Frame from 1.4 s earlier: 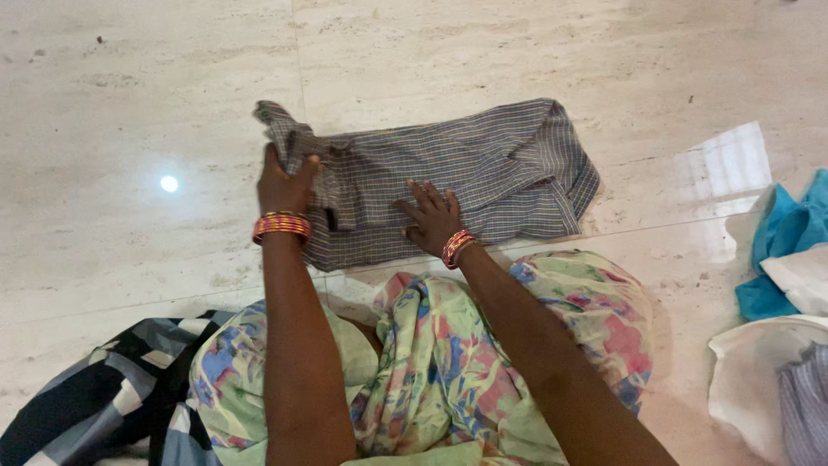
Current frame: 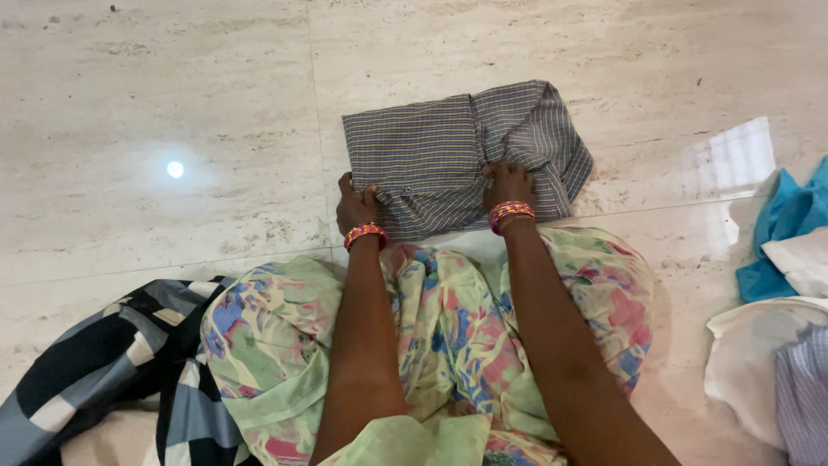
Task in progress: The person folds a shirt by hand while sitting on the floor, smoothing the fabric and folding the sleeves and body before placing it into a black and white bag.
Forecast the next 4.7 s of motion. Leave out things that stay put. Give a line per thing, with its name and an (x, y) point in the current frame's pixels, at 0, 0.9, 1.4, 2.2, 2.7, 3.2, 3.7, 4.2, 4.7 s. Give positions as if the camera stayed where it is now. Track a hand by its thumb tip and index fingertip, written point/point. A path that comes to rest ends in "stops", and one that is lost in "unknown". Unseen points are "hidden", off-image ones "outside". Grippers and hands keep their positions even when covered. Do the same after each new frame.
grey striped collared shirt: (463, 158) (466, 163) (472, 156) (470, 152) (467, 159) (472, 160) (460, 163) (438, 160) (391, 165)
left hand: (372, 188)/(347, 176) (421, 230)/(390, 170) (415, 233)/(378, 172) (377, 206)/(365, 177) (368, 198)/(357, 176) (425, 218)/(399, 175) (450, 233)/(439, 186) (373, 171)/(387, 165) (349, 189)/(367, 181)
right hand: (483, 196)/(487, 177) (488, 178)/(497, 172) (501, 163)/(516, 160) (428, 211)/(418, 185) (447, 191)/(438, 183) (475, 193)/(484, 171) (540, 170)/(537, 190) (463, 167)/(470, 143) (394, 228)/(389, 204)

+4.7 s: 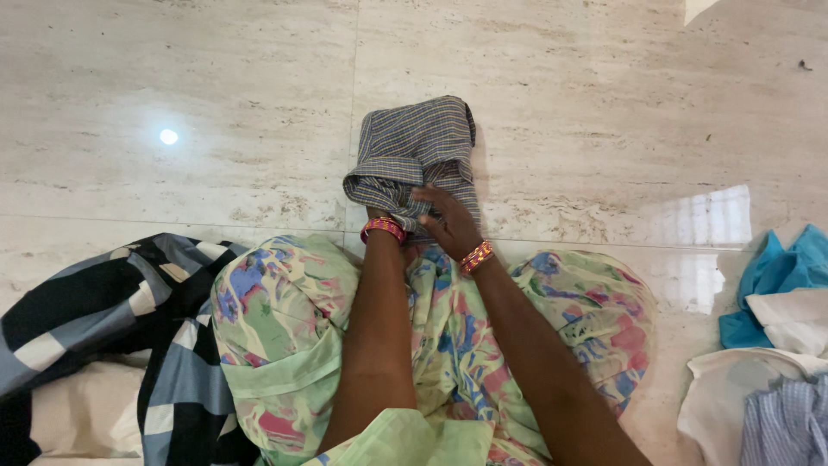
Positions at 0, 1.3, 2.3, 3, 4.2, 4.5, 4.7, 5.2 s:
grey striped collared shirt: (418, 162) (438, 169) (428, 179) (441, 193) (219, 251) outside outside (158, 392)
left hand: (367, 179)/(384, 175) (436, 212)/(417, 158) (403, 178)/(398, 170) (411, 197)/(366, 180) (225, 360)/(156, 331) outside outside/(154, 456) (130, 413)/(117, 400)
right hand: (419, 223)/(417, 198) (487, 196)/(492, 169) (439, 224)/(441, 195) (480, 207)/(518, 190) (303, 269)/(294, 247) outside (122, 453)/(78, 434) (132, 368)/(158, 320)

